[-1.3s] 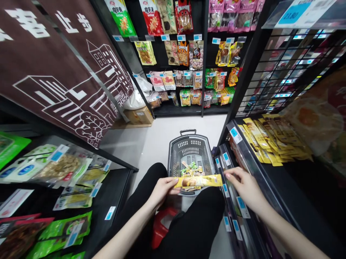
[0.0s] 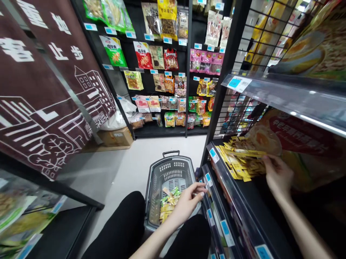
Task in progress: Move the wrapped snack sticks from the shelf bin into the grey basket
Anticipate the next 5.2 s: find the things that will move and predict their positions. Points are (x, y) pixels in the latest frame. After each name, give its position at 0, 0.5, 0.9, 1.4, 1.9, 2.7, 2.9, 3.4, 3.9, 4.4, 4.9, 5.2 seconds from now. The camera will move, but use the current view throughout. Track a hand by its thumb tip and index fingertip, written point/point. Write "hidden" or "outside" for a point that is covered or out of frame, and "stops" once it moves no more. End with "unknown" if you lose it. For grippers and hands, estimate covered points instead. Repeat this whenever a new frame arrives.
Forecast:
yellow wrapped snack stick: (244, 153) (212, 177) (208, 188) (209, 193) (213, 193) (198, 235) (200, 232) (191, 245) (200, 222) (199, 220) (195, 198) (171, 202)
left hand: (204, 193)/(206, 186) (190, 183)/(192, 173) (187, 196)/(188, 189) (193, 202)/(187, 205) (194, 199)/(194, 190) (216, 230)/(216, 230) (212, 241)/(213, 235) (179, 255)/outside (199, 247)/(198, 236) (192, 233)/(194, 233) (173, 207)/(174, 206) (165, 204)/(164, 208)
right hand: (264, 157)/(262, 157) (241, 175)/(240, 161) (233, 190)/(231, 191) (226, 195)/(237, 206) (228, 191)/(233, 184) (214, 207)/(209, 200) (218, 203)/(216, 204) (218, 214)/(213, 218) (214, 201)/(211, 185) (212, 200)/(210, 197) (218, 186)/(216, 183) (240, 169)/(240, 166)

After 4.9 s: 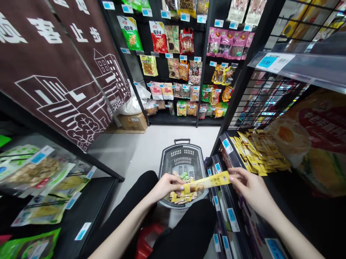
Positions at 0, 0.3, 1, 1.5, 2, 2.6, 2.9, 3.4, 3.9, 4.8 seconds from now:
yellow wrapped snack stick: (206, 183) (181, 183) hidden hidden hidden hidden hidden hidden hidden hidden
yellow wrapped snack stick: hidden hidden (249, 149) (223, 175) (222, 181) (223, 181) (226, 182) (224, 182) (223, 184) (211, 211)
left hand: (184, 188)/(184, 187) (175, 184)/(174, 188) (199, 177)/(200, 169) (200, 176)/(203, 169) (202, 187)/(204, 176) (206, 188)/(206, 185) (212, 182)/(202, 180) (198, 186)/(201, 167) (201, 198)/(205, 185) (226, 212)/(223, 213)
right hand: (232, 175)/(228, 172) (255, 161)/(254, 159) (273, 156)/(266, 158) (255, 169)/(245, 160) (244, 193)/(244, 187) (238, 186)/(251, 199) (238, 183)/(252, 181) (239, 180)/(242, 178) (240, 178)/(241, 173) (229, 185)/(223, 195)

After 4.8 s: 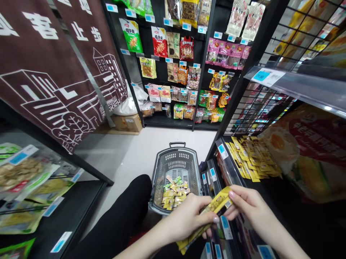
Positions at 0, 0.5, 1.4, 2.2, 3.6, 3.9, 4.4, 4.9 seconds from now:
yellow wrapped snack stick: (207, 218) (207, 212) (204, 208) (206, 205) (180, 192) hidden hidden hidden
yellow wrapped snack stick: hidden hidden hidden hidden hidden (235, 156) (239, 158) (213, 179)
left hand: (221, 219)/(219, 220) (196, 246)/(206, 229) (203, 219)/(205, 210) (199, 214)/(200, 214) (182, 200)/(182, 196) (197, 204)/(200, 201) (203, 205)/(208, 200) (220, 179)/(222, 175)
right hand: (225, 191)/(219, 202) (228, 193)/(220, 199) (221, 197)/(218, 187) (221, 188)/(219, 182) (242, 172)/(241, 172) (242, 171)/(242, 169) (248, 175)/(249, 177) (214, 206)/(214, 205)

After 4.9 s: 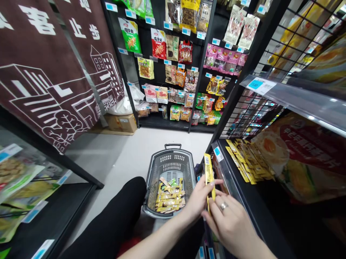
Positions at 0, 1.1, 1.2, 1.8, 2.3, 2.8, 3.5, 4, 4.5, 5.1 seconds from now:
yellow wrapped snack stick: (209, 181) (216, 195) (216, 195) (214, 200) (212, 213) (205, 212) (199, 188) (173, 183) hidden hidden
yellow wrapped snack stick: hidden hidden hidden hidden hidden hidden hidden hidden (236, 161) (204, 188)
left hand: (216, 181)/(218, 177) (209, 204)/(214, 192) (213, 203)/(212, 202) (195, 215)/(204, 196) (202, 241)/(211, 212) (182, 231)/(195, 218) (180, 187)/(182, 200) (164, 181)/(165, 185) (170, 203)/(169, 202) (175, 170)/(187, 170)
right hand: (210, 208)/(210, 206) (227, 183)/(229, 178) (226, 185)/(227, 180) (230, 180)/(233, 176) (227, 179)/(229, 174) (237, 192)/(226, 191) (222, 185)/(225, 196) (218, 187)/(219, 195) (245, 175)/(246, 176) (225, 210)/(213, 207)

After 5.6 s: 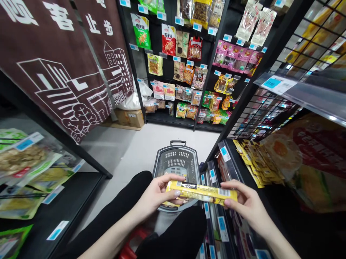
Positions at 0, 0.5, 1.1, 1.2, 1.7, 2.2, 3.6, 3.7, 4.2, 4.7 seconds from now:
yellow wrapped snack stick: (202, 193) (197, 195) (195, 238) (196, 237) (207, 233) (200, 237) (175, 189) hidden hidden hidden
yellow wrapped snack stick: hidden hidden hidden hidden hidden hidden hidden (243, 155) (246, 160) (206, 186)
left hand: (182, 194)/(184, 183) (177, 190)/(179, 188) (207, 231)/(206, 236) (208, 230)/(208, 234) outside/(199, 252) (187, 249)/(192, 254) (177, 189)/(176, 187) (181, 192)/(180, 190) (202, 197)/(204, 197) (191, 179)/(193, 171)
right hand: (225, 197)/(221, 186) (228, 196)/(222, 193) (214, 211)/(213, 204) (215, 204)/(218, 206) (223, 193)/(227, 203) (224, 213)/(222, 214) (252, 172)/(254, 167) (249, 172)/(249, 164) (248, 172)/(245, 161) (241, 207)/(238, 211)

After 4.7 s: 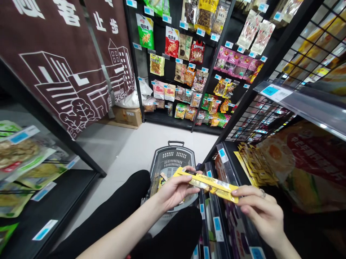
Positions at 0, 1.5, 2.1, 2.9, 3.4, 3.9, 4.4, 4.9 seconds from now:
yellow wrapped snack stick: (207, 184) (212, 201) (213, 216) (215, 226) (205, 205) (201, 191) (200, 191) (172, 190)
left hand: (193, 178)/(193, 170) (204, 210)/(204, 204) (214, 218)/(211, 225) (191, 250)/(207, 206) (178, 225)/(188, 203) (179, 188)/(174, 197) (181, 189)/(175, 200) (171, 190)/(166, 197)
right hand: (239, 204)/(236, 207) (230, 187)/(229, 189) (219, 199)/(221, 188) (229, 193)/(226, 194) (228, 192)/(223, 195) (222, 194)/(226, 206) (224, 186)/(230, 200) (252, 176)/(252, 178)

